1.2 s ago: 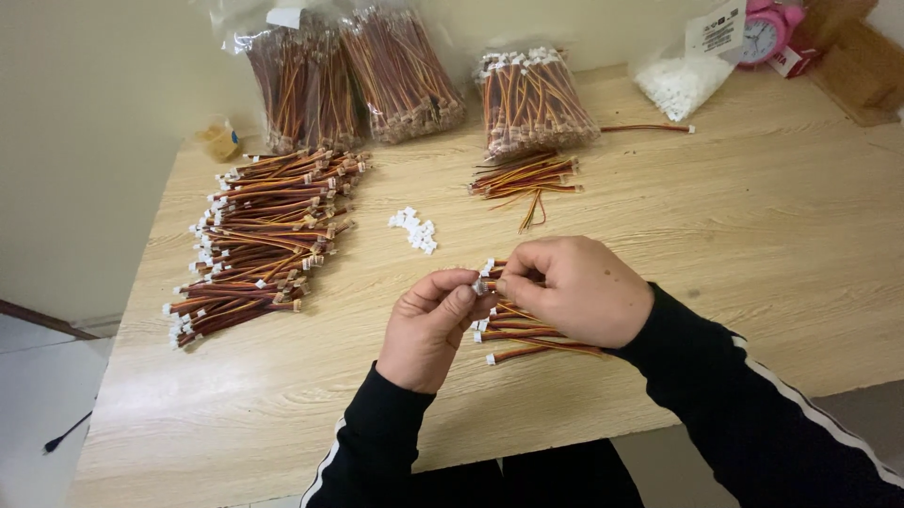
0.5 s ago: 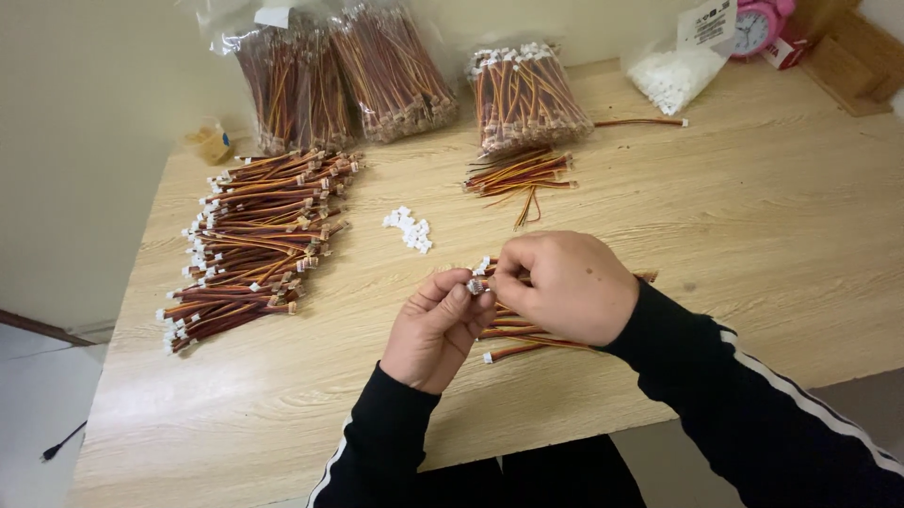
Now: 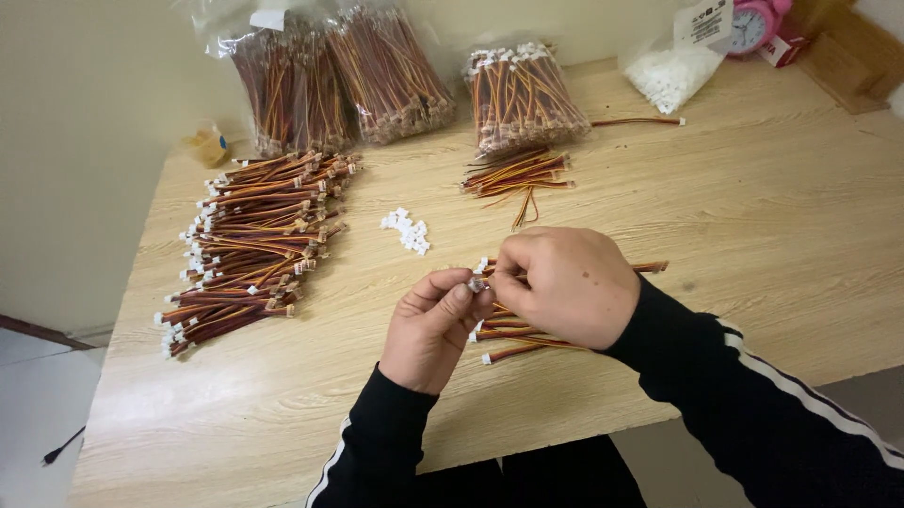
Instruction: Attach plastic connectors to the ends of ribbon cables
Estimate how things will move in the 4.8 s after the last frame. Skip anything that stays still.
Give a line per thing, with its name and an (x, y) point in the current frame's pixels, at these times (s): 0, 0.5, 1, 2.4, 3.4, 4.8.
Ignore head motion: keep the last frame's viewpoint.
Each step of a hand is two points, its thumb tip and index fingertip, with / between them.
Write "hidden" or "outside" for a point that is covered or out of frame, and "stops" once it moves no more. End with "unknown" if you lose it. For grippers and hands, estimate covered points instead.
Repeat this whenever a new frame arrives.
brown, red and yellow ribbon cable: (489, 284) (486, 281) (492, 284) (500, 283) (501, 270) (498, 271)
small white plastic connector: (475, 285) (475, 282) (479, 286) (488, 284) (490, 271) (486, 272)
left hand: (465, 288)/(469, 272) (464, 288)/(468, 273) (478, 287)/(479, 269) (489, 287)/(490, 270) (489, 275)/(495, 260) (481, 273)/(487, 261)
right hand: (498, 281)/(513, 284) (494, 276)/(516, 290) (508, 281)/(515, 286) (510, 276)/(522, 288) (510, 266)/(517, 274) (510, 267)/(515, 272)

